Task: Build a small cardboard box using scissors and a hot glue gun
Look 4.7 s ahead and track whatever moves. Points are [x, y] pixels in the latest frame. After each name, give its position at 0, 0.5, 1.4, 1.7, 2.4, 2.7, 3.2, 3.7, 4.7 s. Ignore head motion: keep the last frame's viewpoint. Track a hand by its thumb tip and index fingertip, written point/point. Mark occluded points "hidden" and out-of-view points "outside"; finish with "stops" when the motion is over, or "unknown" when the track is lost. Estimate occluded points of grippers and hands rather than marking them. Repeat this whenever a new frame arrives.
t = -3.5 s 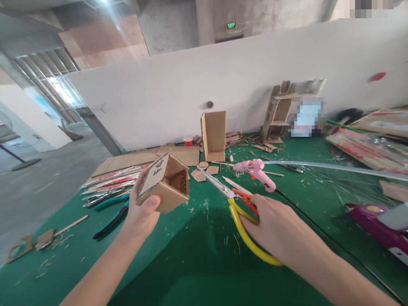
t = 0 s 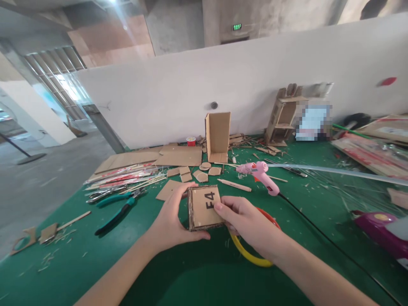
small open cardboard box: [204, 216] [205, 213] [208, 201] stops
cardboard square marked F4: [207, 207] [207, 206] [209, 196] [209, 197] [228, 185] [217, 200] [212, 219] [215, 225] [204, 202]
pink hot glue gun: [257, 172] [257, 172] [257, 172] [257, 172] [257, 172] [257, 172] [257, 172] [265, 165] [265, 201]
left hand: [207, 236]/[196, 185] [211, 234]/[200, 186] [209, 228]/[191, 174] [202, 218]/[188, 172] [192, 219]/[183, 165] [204, 206]/[204, 178] [195, 223]/[204, 206] [199, 231]/[208, 227] [197, 202]/[202, 202]
right hand: [212, 202]/[214, 218] [210, 203]/[213, 218] [219, 198]/[228, 214] [218, 194]/[224, 212] [232, 195]/[226, 197] [225, 214]/[222, 222] [271, 187]/[292, 197] [262, 172]/[259, 176] [258, 209]/[261, 224]

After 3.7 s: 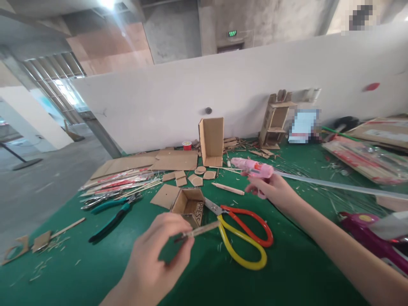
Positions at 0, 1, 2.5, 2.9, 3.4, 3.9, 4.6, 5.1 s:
cardboard square marked F4: [198, 230] [189, 208] [188, 206] [186, 206] [183, 204] [185, 206] stops
pink hot glue gun: [254, 170] [250, 205] [252, 206] [253, 206] [253, 203] [246, 219] [238, 230] [238, 226]
left hand: [184, 236]/[191, 232] [182, 209]/[188, 208] [179, 211]/[184, 209] [177, 211]/[181, 210] [175, 210]/[181, 206] [178, 210]/[189, 199] [182, 211]/[172, 181] [183, 210]/[176, 180]
right hand: [248, 177]/[246, 181] [237, 214]/[242, 229] [240, 216]/[237, 227] [240, 215]/[255, 234] [241, 213]/[250, 228] [226, 233]/[235, 241] [217, 243]/[232, 246] [218, 239]/[234, 245]

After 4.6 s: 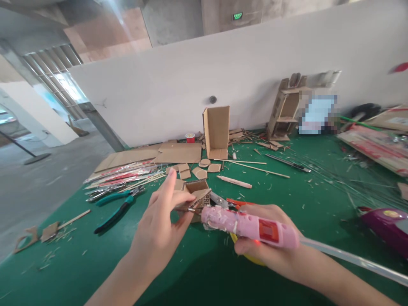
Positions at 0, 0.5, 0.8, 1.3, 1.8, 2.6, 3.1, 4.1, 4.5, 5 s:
cardboard square marked F4: [193, 199] [194, 200] [191, 200] [191, 201] [188, 202] [188, 200] [190, 201] [188, 202] [186, 202] [185, 201]
pink hot glue gun: [250, 227] [250, 223] [251, 218] [252, 217] [256, 209] [258, 206] [254, 211] [255, 220] [254, 220] [255, 215]
left hand: [186, 206]/[174, 171] [187, 205]/[179, 171] [184, 203]/[173, 170] [184, 204]/[176, 173] [180, 205]/[184, 181] [181, 202]/[181, 177] [185, 204]/[179, 173] [186, 205]/[180, 174] [187, 206]/[179, 175] [184, 206]/[176, 177]
right hand: [228, 244]/[246, 247] [230, 239]/[249, 246] [232, 233]/[251, 240] [232, 231]/[252, 241] [238, 221]/[237, 222] [241, 215]/[240, 219] [235, 224]/[233, 227] [234, 232]/[242, 238] [231, 232]/[246, 241] [233, 225]/[241, 234]

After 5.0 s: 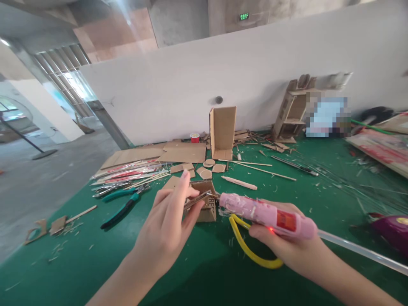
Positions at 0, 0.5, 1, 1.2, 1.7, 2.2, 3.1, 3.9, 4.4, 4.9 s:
pink hot glue gun: [266, 215] [268, 212] [267, 225] [264, 225] [263, 224] [265, 214] [270, 208] [260, 224] [261, 221] [265, 214]
left hand: [194, 204]/[191, 174] [194, 202]/[179, 168] [197, 204]/[185, 172] [197, 205]/[183, 170] [197, 205]/[184, 171] [198, 202]/[176, 165] [191, 201]/[167, 165] [196, 206]/[186, 170] [195, 204]/[183, 169] [194, 202]/[175, 164]
right hand: [243, 224]/[251, 234] [248, 221]/[251, 229] [245, 238]/[263, 250] [241, 239]/[260, 247] [240, 238]/[264, 246] [244, 226]/[246, 233] [251, 218]/[249, 228] [239, 241]/[247, 247] [240, 235]/[257, 244] [243, 225]/[246, 235]

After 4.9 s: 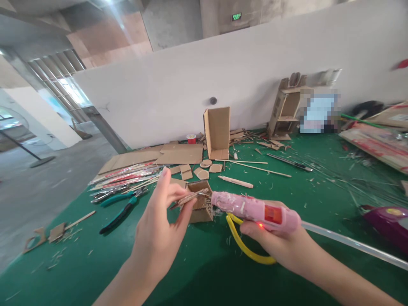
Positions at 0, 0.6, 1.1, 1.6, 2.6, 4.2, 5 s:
cardboard square marked F4: [189, 197] [187, 197] [174, 190] [178, 191] [181, 192] [176, 195] [181, 209]
pink hot glue gun: [256, 211] [258, 205] [272, 213] [247, 240] [236, 248] [252, 239] [253, 237]
left hand: [189, 202]/[167, 167] [185, 203]/[160, 168] [168, 179]/[169, 170] [172, 181]/[175, 176] [174, 184]/[173, 173] [173, 186]/[168, 171] [180, 196]/[174, 174]
right hand: [235, 222]/[239, 231] [240, 216]/[241, 225] [245, 220]/[254, 230] [224, 250]/[231, 234] [214, 258]/[229, 243] [226, 246]/[230, 233] [226, 251]/[242, 250]

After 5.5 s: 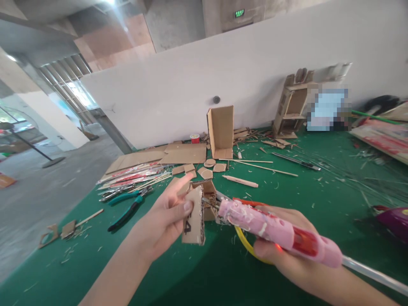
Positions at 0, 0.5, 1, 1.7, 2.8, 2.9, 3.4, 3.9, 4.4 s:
cardboard square marked F4: [193, 215] [191, 219] [192, 219] [195, 216] [204, 182] [210, 175] [226, 164] [226, 164] [229, 163]
pink hot glue gun: [277, 231] [277, 230] [279, 232] [280, 239] [299, 178] [302, 180] [287, 200] stops
left hand: [197, 200]/[192, 172] [194, 202]/[190, 173] [195, 203]/[190, 173] [196, 200]/[194, 172] [208, 175]/[175, 143] [213, 170]/[180, 132] [213, 179]/[209, 150] [213, 180]/[212, 152] [216, 176]/[220, 144]
right hand: [245, 240]/[251, 239] [244, 238]/[259, 248] [246, 241]/[266, 248] [253, 258]/[269, 260] [271, 186]/[261, 187] [273, 189]/[272, 197] [260, 205]/[278, 212] [260, 206]/[268, 209] [260, 207]/[283, 216]

